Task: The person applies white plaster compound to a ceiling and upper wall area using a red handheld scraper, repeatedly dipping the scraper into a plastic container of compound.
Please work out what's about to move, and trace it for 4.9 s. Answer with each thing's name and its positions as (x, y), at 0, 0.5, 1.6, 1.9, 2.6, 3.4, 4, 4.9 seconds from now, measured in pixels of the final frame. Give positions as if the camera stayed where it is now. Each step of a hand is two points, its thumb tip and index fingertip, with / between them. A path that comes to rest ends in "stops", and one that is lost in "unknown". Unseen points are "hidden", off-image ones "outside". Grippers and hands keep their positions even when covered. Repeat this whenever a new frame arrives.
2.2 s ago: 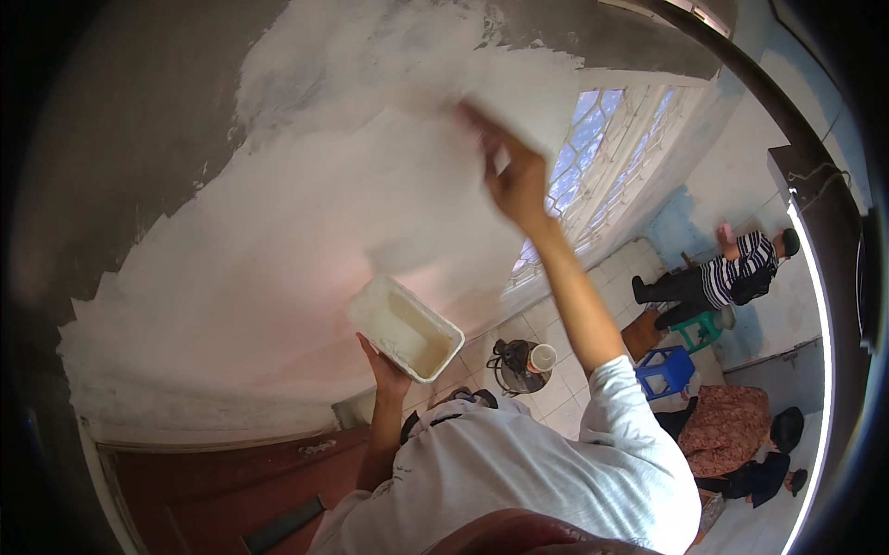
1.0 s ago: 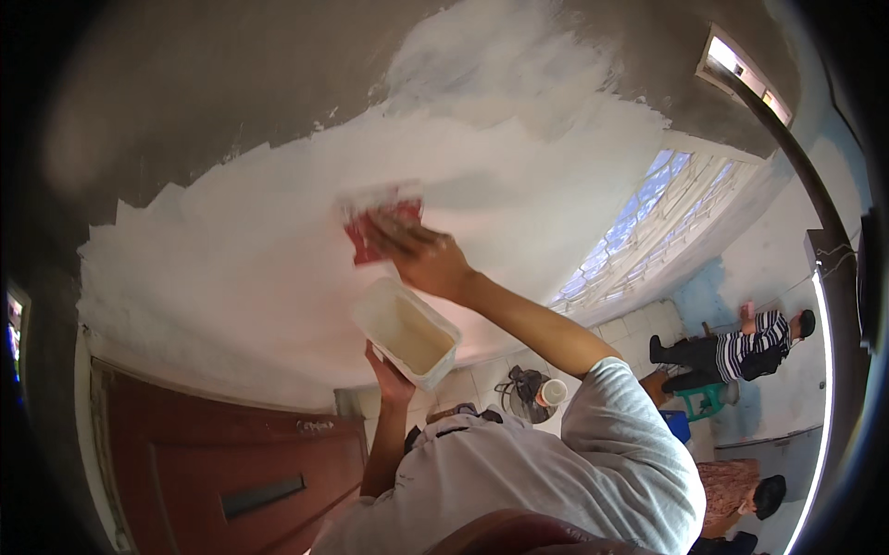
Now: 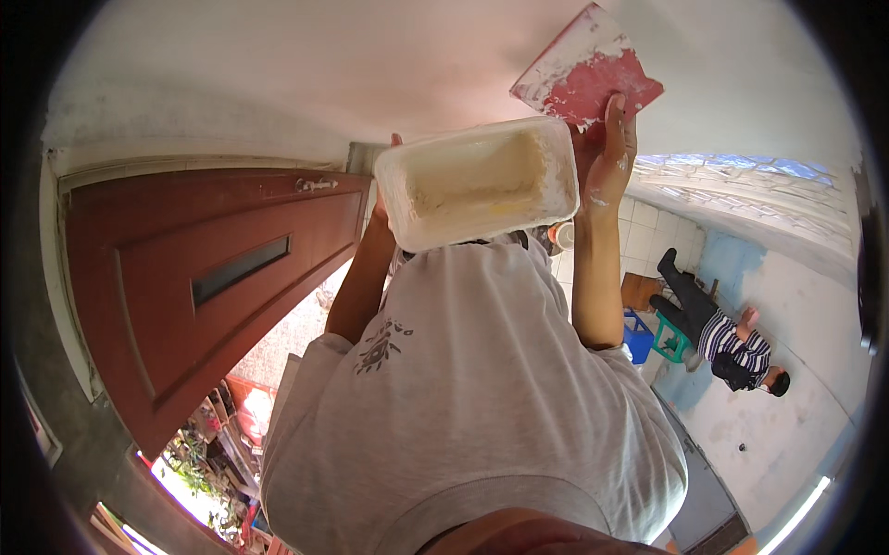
white rectangular plastic container: (476, 182) (472, 165) (450, 160) (459, 159) stops
red plastic scraper: (588, 71) (599, 74) (480, 156) (472, 149) (461, 161) (472, 158) (455, 167) (447, 156)
left hand: (403, 150)/(437, 142) (409, 179)/(438, 162) (374, 155)/(429, 126) (386, 150)/(432, 114) (385, 151)/(422, 117) (385, 151)/(424, 122) (381, 147)/(428, 115) (381, 152)/(423, 121)
right hand: (619, 98)/(602, 82) (633, 97)/(623, 79) (483, 174)/(493, 160) (474, 156)/(479, 140) (476, 187)/(469, 156) (482, 182)/(467, 146) (466, 188)/(452, 160) (458, 177)/(461, 161)

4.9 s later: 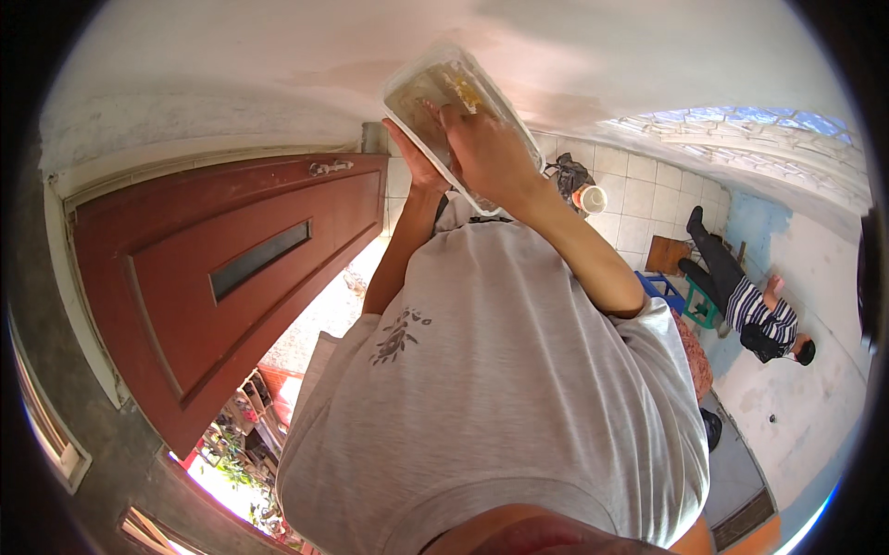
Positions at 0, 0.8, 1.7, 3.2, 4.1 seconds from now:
red plastic scraper: (442, 125) (446, 121) (454, 106) (442, 118) (442, 112)

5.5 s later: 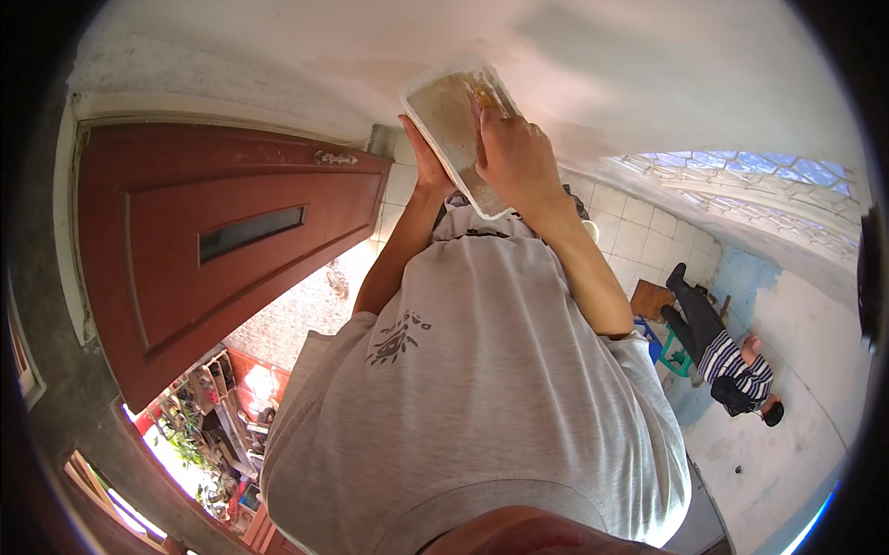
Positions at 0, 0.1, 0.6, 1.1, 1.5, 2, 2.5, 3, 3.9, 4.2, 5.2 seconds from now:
white rectangular plastic container: (467, 135) (476, 133) (474, 136) (460, 132) (467, 140) (469, 139) (466, 135) (462, 135) (467, 135) (469, 135) (445, 142)
red plastic scraper: (476, 122) (471, 139) (483, 123) (476, 139) (459, 125) (456, 152) (460, 124) (455, 129) (449, 116) (445, 120) (465, 128)
left hand: (395, 120)/(448, 91) (398, 120)/(449, 93) (409, 119)/(455, 93) (395, 124)/(450, 97) (406, 125)/(453, 98) (402, 129)/(452, 103) (392, 119)/(446, 93) (383, 118)/(438, 88) (390, 116)/(440, 88) (392, 119)/(439, 92) (368, 132)/(414, 100)
right hand: (480, 152)/(483, 134) (474, 152)/(475, 130) (477, 139)/(477, 122) (478, 149)/(479, 133) (470, 145)/(474, 128) (464, 154)/(458, 127) (463, 141)/(465, 124) (466, 148)/(467, 124) (455, 133)/(458, 110) (457, 140)/(462, 118) (479, 129)/(490, 126)

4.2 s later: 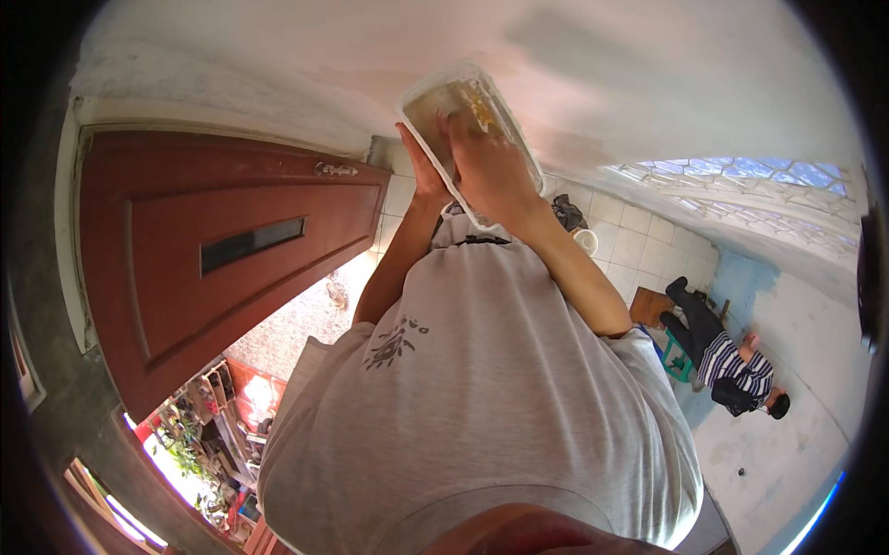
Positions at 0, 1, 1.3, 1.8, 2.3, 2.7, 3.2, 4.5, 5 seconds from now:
white rectangular plastic container: (469, 147) (445, 155) (435, 152) (403, 151) (412, 134) (422, 144) (398, 136) (402, 137) (413, 142)
red plastic scraper: (446, 133) (466, 141) (432, 151) (427, 125) outside hidden hidden outside outside
left hand: (394, 131)/(439, 104) (370, 145)/(415, 113) (366, 149)/(408, 116) (339, 157)/(382, 117) (354, 130)/(399, 103) (361, 130)/(412, 107) (346, 130)/(390, 105) (350, 131)/(392, 107) (359, 136)/(401, 114)
right hand: (458, 152)/(463, 130) (480, 142)/(490, 139) (445, 159)/(443, 150) (446, 128)/(448, 112) (485, 18)/outside unknown

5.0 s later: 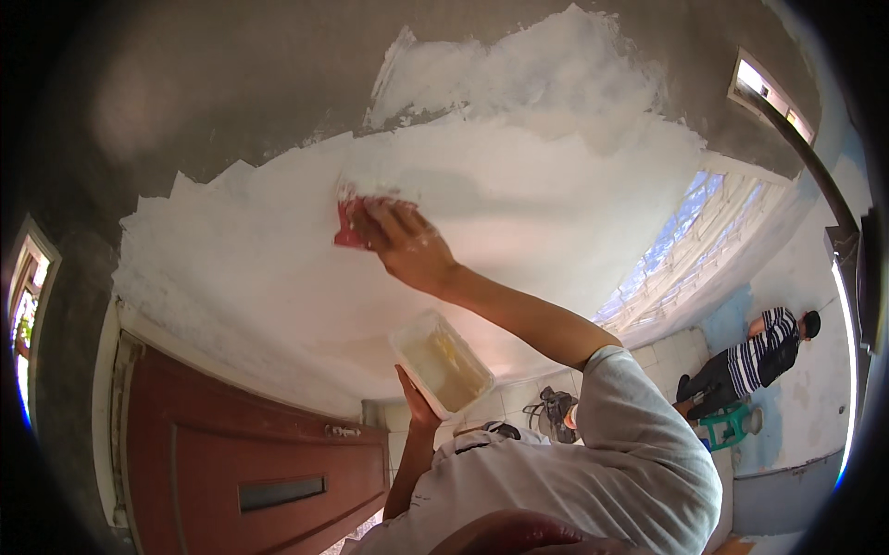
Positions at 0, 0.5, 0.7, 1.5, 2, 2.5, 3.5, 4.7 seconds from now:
white rectangular plastic container: (442, 364) (432, 367) stops
red plastic scraper: (369, 216) (452, 84) (386, 221) (413, 220) (417, 222) (406, 206) (454, 157) (378, 245)
left hand: (399, 367)/(425, 345) (389, 372)/(419, 348) (393, 370)/(423, 346) (391, 370)/(420, 345) (380, 379)/(412, 349) (389, 371)/(420, 345) (387, 377)/(413, 354) (389, 378)/(416, 354)
right hand: (387, 229)/(366, 204) (462, 125)/(456, 93) (402, 238)/(377, 221) (435, 226)/(405, 212) (439, 235)/(408, 221) (424, 220)/(408, 202) (464, 176)/(450, 157) (396, 262)/(373, 242)

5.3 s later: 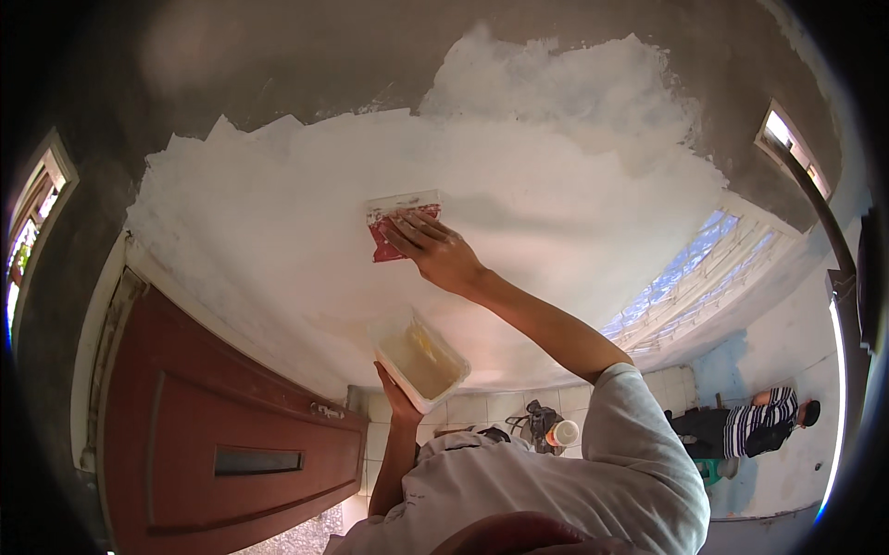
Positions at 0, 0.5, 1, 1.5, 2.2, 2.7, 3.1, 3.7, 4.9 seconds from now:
red plastic scraper: (401, 225) (461, 166) (515, 152) (559, 141) (535, 121) (559, 185) (436, 235) (430, 240) (446, 291)
left hand: (377, 362)/(411, 340) (378, 360)/(409, 336) (391, 357)/(419, 341) (387, 365)/(411, 348) (383, 364)/(409, 346) (384, 362)/(409, 344) (390, 358)/(417, 344) (394, 357)/(420, 343) (359, 350)/(389, 322)
right hand: (418, 234)/(395, 216) (471, 196)/(457, 163) (520, 182)/(512, 143) (561, 152)/(563, 153) (545, 153)/(544, 124) (547, 196)/(543, 170) (464, 252)/(451, 228) (451, 252)/(438, 228) (462, 282)/(466, 271)

